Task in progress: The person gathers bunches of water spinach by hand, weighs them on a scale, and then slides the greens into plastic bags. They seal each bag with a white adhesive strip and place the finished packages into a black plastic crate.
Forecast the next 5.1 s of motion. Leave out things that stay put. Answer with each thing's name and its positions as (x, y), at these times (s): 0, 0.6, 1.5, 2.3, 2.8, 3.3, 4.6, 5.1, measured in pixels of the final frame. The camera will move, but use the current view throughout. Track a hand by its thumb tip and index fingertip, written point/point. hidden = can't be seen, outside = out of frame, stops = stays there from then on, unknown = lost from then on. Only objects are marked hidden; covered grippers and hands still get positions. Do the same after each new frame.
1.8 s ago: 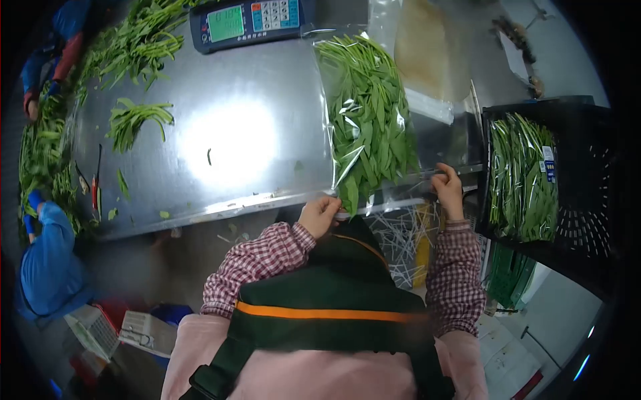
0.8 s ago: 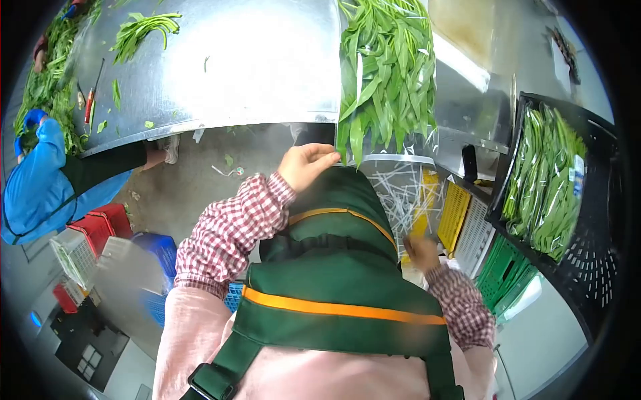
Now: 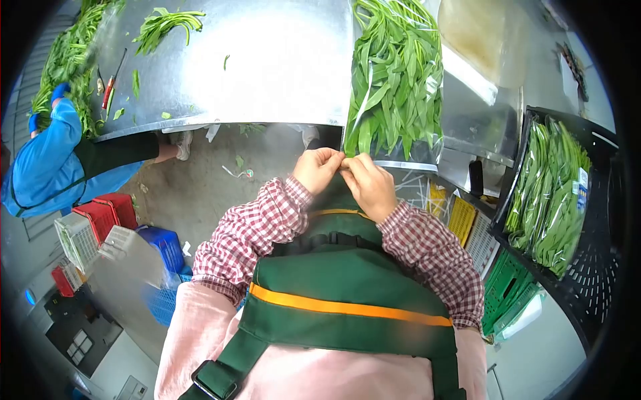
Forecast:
clear bag of water spinach: (396, 80) (398, 89) (495, 62) (412, 64) (383, 97) (520, 58) (571, 170) (571, 170)
left hand: (340, 156)/(342, 161) (350, 192)/(348, 190) outside (307, 42)/(324, 54) (311, 151)/(339, 138) (493, 89)/(493, 59) (462, 90)/(456, 84) (182, 57)/(183, 57)
right hand: (345, 173)/(348, 168) (438, 285)/(439, 286) (590, 149)/(585, 130) (531, 126)/(523, 129) (427, 176)/(433, 158) unknown

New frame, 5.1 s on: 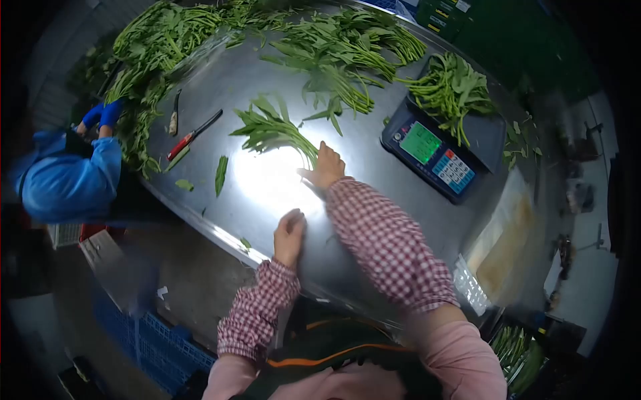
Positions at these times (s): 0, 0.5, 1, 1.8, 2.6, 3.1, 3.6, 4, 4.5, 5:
bunch of water spinach: (278, 132) (269, 148) (308, 114) (318, 202) (326, 221) (328, 211) (458, 76) (456, 84) (459, 95) (459, 95)
bunch of water spinach: (366, 42) (366, 42) (366, 42) (366, 42) (366, 42) (366, 42) (366, 42) (366, 42) (366, 42) (348, 44)
water spinach stalk: hidden hidden hidden hidden (345, 230) (412, 273) hidden hidden hidden hidden
left hand: (302, 222)/(297, 212) (297, 135)/(303, 138) (339, 95)/(338, 94) (330, 244)/(338, 239) (335, 244)/(349, 245) (342, 247)/(346, 241) (489, 89)/(475, 89) (496, 128)/(476, 96) (274, 114)/(273, 108) (332, 185)/(335, 174)
right hand: (301, 173)/(324, 147) (319, 118)/(320, 110) (346, 85)/(349, 93) (326, 258)/(333, 232) (349, 261)/(348, 251) (438, 281)/(437, 271) (506, 191)/(507, 183) (482, 207)/(478, 202) (366, 122)/(376, 98) (377, 71)/(383, 50)

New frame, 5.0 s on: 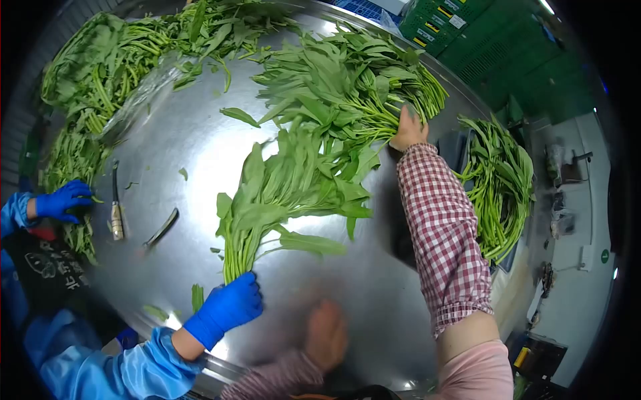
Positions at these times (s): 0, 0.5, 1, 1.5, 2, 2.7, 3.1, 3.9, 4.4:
bunch of water spinach: (361, 95) (394, 61) (346, 330) (360, 345) (364, 338) (368, 335) outside (289, 228) (319, 238)
left hand: (345, 321)/(346, 306) (356, 340)/(360, 330) (352, 362)/(362, 356) (372, 372)/(371, 359) (383, 372)/(383, 363) (388, 374)/(385, 370) outside (267, 252)/(264, 247) (326, 287)/(320, 267)
right hand: (395, 139)/(406, 107) (416, 106)/(413, 107) (366, 383)/(362, 364) (381, 377)/(378, 363) (390, 374)/(389, 354) (396, 378)/(394, 361) (542, 347)/(552, 320) (532, 269)/(525, 254) (515, 292)/(510, 281)

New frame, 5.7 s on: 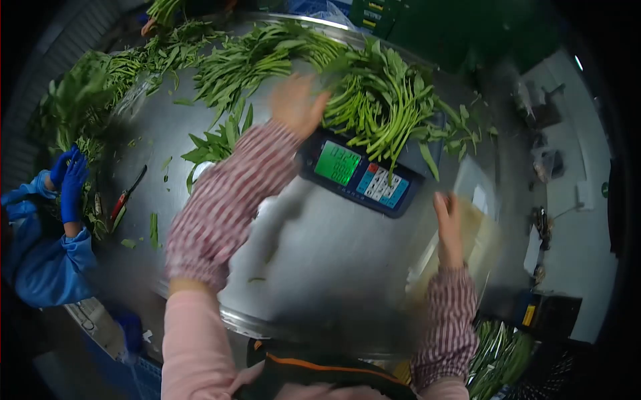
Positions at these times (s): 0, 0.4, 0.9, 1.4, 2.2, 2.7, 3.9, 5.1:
bunch of water spinach: (381, 102) (388, 91) (402, 97) (421, 144) (338, 291) (340, 302) (341, 277) (340, 270)
water spinach stalk: hidden hidden hidden hidden hidden hidden (399, 373) (302, 354)
left hand: (328, 97)/(311, 75) (384, 118)/(345, 97) (384, 126)/(349, 100) (405, 227)/(383, 173) (330, 328)/(326, 322) (328, 335)/(329, 329) (337, 309)/(340, 308) (344, 310)/(345, 305)
right hand: (434, 197)/(450, 192) (396, 112)/(394, 117) (414, 115)/(395, 112) (420, 202)/(396, 191) (350, 325)/(341, 322) (348, 338)/(339, 334) outside (317, 368)/(319, 366)

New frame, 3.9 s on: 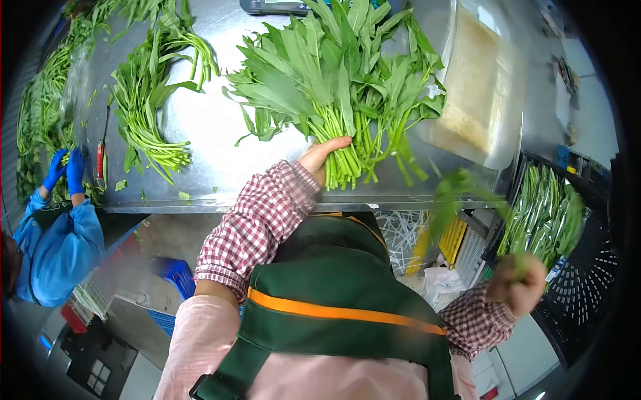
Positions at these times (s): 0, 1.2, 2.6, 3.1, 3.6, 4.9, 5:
bunch of water spinach: (339, 95) (328, 87) (325, 88) (317, 87) (288, 98) (345, 90) (347, 91)
water spinach stalk: (463, 200) (273, 180) hidden hidden hidden hidden hidden
water spinach stalk: hidden hidden hidden hidden (188, 29) (220, 38) (220, 38)
left hand: (347, 138)/(353, 139) (357, 138)/(358, 135) (354, 132)/(334, 129) (358, 132)/(322, 136) (357, 139)/(327, 135) (343, 137)/(337, 137) (350, 133)/(330, 135)
right hand: (512, 281)/(512, 268) (337, 224)/(338, 220) (380, 52)/(379, 29) outside (151, 31)/(161, 34) (427, 128)/(433, 121) (437, 135)/(444, 129)

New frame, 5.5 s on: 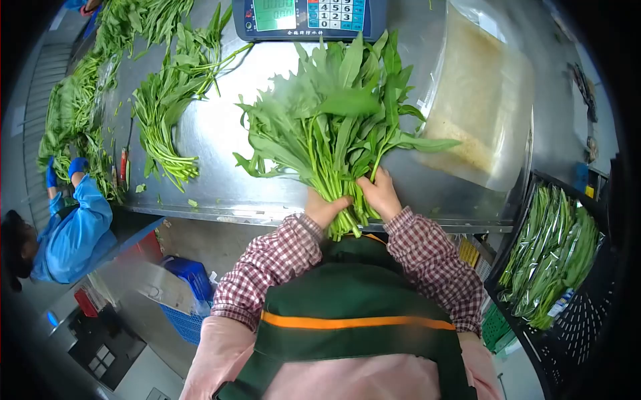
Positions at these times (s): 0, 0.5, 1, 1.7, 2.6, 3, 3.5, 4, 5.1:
bunch of water spinach: (335, 135) (323, 135) (529, 76) (482, 87) (434, 163) (434, 156) (437, 133) (480, 240) (488, 246)
yellowish translucent plastic sheet: (478, 105) (478, 105) (481, 116) (484, 129) (417, 157) (413, 142) (433, 124) (484, 234) (494, 243)
empty clear plastic bag: hidden hidden hidden (481, 36) (481, 36) (481, 36) (481, 36) (471, 85) (478, 85)
left hand: (351, 198)/(336, 171) (322, 183)/(316, 170) (515, 118)/(511, 94) (435, 91)/(414, 78) (336, 220)/(334, 208) (386, 194)/(385, 182) (434, 152)/(421, 138) (461, 119)/(460, 118) (493, 142)/(495, 139)
right hand: (359, 175)/(365, 167) (344, 183)/(345, 168) (533, 109)/(546, 91) (525, 135)/(525, 136) (493, 105)/(491, 103) (434, 102)/(439, 100) (460, 173)/(463, 122) (473, 285)/(498, 259) (467, 285)/(495, 269)

